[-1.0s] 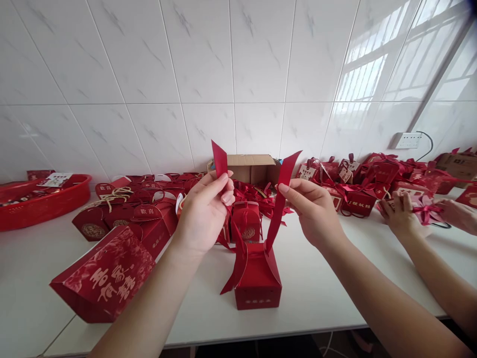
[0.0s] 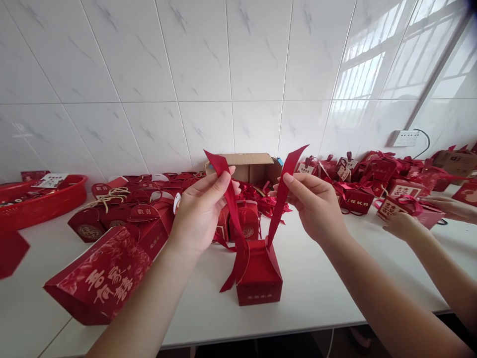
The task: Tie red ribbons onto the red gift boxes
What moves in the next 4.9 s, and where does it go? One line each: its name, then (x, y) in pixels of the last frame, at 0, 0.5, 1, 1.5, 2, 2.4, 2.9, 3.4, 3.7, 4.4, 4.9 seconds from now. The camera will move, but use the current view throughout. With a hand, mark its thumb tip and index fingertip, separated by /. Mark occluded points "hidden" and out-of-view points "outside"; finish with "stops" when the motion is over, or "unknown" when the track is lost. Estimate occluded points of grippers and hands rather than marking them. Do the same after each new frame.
red gift box with gold lettering: (259, 275) (258, 277) (257, 273) (259, 271) (260, 272) (260, 271) (262, 270) (262, 267) (262, 268) (262, 269) (265, 267)
red satin ribbon: (277, 214) (258, 206) (253, 213) (268, 207) (259, 259) (259, 256) (261, 257) (260, 256) (259, 257) (260, 257) (278, 242)
left hand: (230, 175)/(233, 172) (265, 203)/(250, 183) (252, 199)/(249, 196) (254, 225)/(260, 202) (190, 258)/(189, 246) (224, 258)/(227, 251) (252, 263)/(239, 255) (246, 257)/(247, 264) (253, 259)/(259, 251) (250, 265)/(250, 256) (273, 247)/(260, 226)
right hand: (286, 178)/(282, 184) (266, 210)/(253, 199) (271, 215)/(254, 220) (285, 214)/(274, 208) (335, 259)/(346, 275) (310, 247)/(304, 237) (273, 246)/(265, 235) (276, 247)/(290, 268) (273, 254)/(289, 270) (284, 249)/(298, 267) (291, 241)/(295, 257)

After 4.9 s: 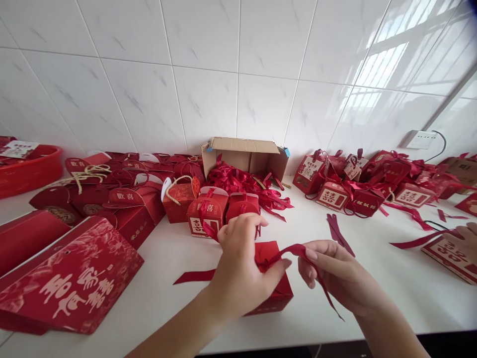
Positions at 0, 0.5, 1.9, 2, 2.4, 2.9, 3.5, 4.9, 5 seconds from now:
red gift box with gold lettering: (270, 282) (268, 284) (263, 288) (261, 288) (261, 287) (262, 287) (262, 287) (260, 301) (260, 300)
red satin ribbon: (287, 252) (274, 253) (273, 248) (265, 251) (262, 257) (264, 259) (263, 253) (268, 286) (269, 287)
left hand: (279, 256)/(266, 229) (263, 250)/(259, 229) (277, 254)/(271, 234) (263, 266)/(260, 251) (258, 258)/(255, 258) (257, 258)/(255, 258) (259, 254)/(256, 249) (250, 262)/(258, 263) (249, 260)/(256, 262)
right hand: (304, 251)/(307, 271) (270, 255)/(268, 265) (268, 255)/(277, 279) (268, 257)/(278, 278) (268, 256)/(276, 264) (268, 267)/(264, 263) (268, 259)/(265, 277) (279, 268)/(252, 275) (281, 272)/(250, 280)

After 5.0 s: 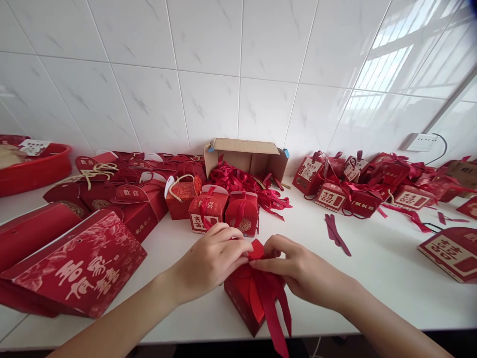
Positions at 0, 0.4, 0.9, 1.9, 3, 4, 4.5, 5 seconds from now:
red gift box with gold lettering: (254, 289) (251, 288) (252, 287) (253, 286) (258, 290) (260, 290) (264, 289) (265, 288)
red satin ribbon: (263, 277) (265, 279) (266, 278) (261, 274) (264, 265) (267, 263) (270, 262) (271, 260)
left hand: (245, 253)/(252, 255) (244, 253)/(253, 254) (248, 264)/(251, 265) (253, 260)/(238, 260) (267, 252)/(255, 259) (269, 255)/(258, 263) (271, 266)/(263, 255) (268, 262)/(263, 256)
right hand: (274, 264)/(246, 271) (273, 271)/(247, 279) (275, 271)/(246, 276) (274, 270)/(252, 287) (270, 245)/(279, 259) (278, 239)/(285, 253) (282, 237)/(289, 251) (288, 250)/(276, 240)

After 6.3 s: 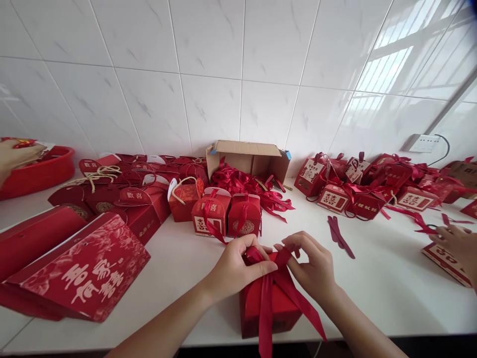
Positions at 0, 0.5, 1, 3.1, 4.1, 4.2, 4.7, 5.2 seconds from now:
red gift box with gold lettering: (269, 299) (271, 299) (271, 300) (412, 226) stops
red gift box with cord handles: (244, 216) (244, 216) (244, 216) (244, 216) (272, 284) (274, 283) stops
red satin ribbon: (274, 268) (274, 271) (274, 272) (419, 213) stops
red satin ribbon: (244, 210) (244, 210) (244, 210) (234, 256) (241, 285) (239, 281) (248, 267) (247, 264)
left hand: (278, 265)/(266, 262) (279, 273)/(258, 266) (278, 275)/(257, 267) (221, 287)/(222, 289) (250, 298)/(248, 328) (243, 294)/(245, 311) (217, 261)/(219, 260) (205, 256)/(205, 267)
right hand: (285, 246)/(285, 250) (289, 249)/(286, 247) (292, 251)/(286, 245) (306, 237)/(333, 200) (300, 278)/(290, 267) (306, 272)/(290, 262) (314, 253)/(312, 258) (321, 255)/(324, 252)

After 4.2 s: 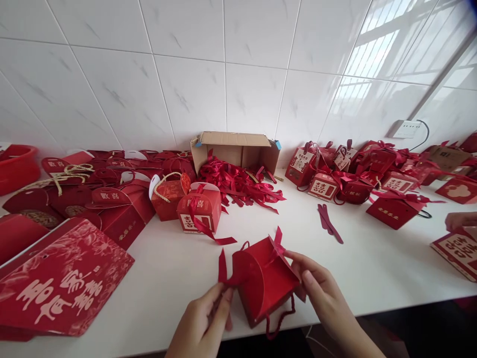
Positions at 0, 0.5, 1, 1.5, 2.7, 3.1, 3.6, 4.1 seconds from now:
red gift box with cord handles: (264, 279) (264, 280) (264, 280) (269, 294) (291, 328) (297, 332) (297, 335) (288, 324)
red satin ribbon: (229, 279) (237, 266) (235, 262) (229, 241) (247, 215) (245, 206) (250, 203) (299, 163)
left hand: (233, 293)/(236, 309) (203, 262)/(204, 262) (189, 259)/(189, 271) (204, 208)/(214, 207) (243, 148)/(272, 147) (238, 119)/(276, 123) (254, 107)/(287, 111) (314, 155)/(272, 116)
right hand: (297, 265)/(280, 255) (304, 245)/(303, 250) (311, 246)/(313, 242) (328, 212)/(321, 204) (329, 159)/(321, 164) (332, 153)/(324, 172) (332, 155)/(319, 167) (312, 167)/(293, 168)

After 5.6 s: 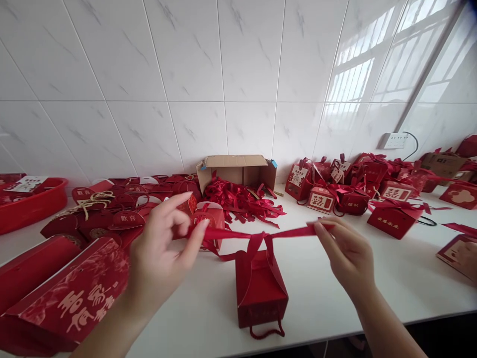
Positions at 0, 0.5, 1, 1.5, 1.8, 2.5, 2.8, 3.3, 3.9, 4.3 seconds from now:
red satin ribbon: (260, 236) (263, 266) (262, 266) (258, 271) (259, 271) (277, 252) (270, 256) (264, 266) (255, 260) (263, 263)
left hand: (205, 228)/(192, 193) (208, 266)/(212, 258) (243, 270)/(232, 269) (244, 276)/(221, 279) (243, 277)/(217, 277) (262, 248)/(257, 249) (257, 249)/(253, 245) (244, 261)/(235, 261) (238, 259)/(240, 265) (272, 231)/(287, 224)
right hand: (318, 230)/(312, 233) (319, 252)/(314, 243) (274, 258)/(284, 278) (279, 261)/(302, 274) (282, 262)/(305, 272) (286, 256)/(277, 258) (270, 262)/(266, 260) (267, 262)/(264, 275) (258, 263)/(258, 268) (256, 263)/(266, 278)

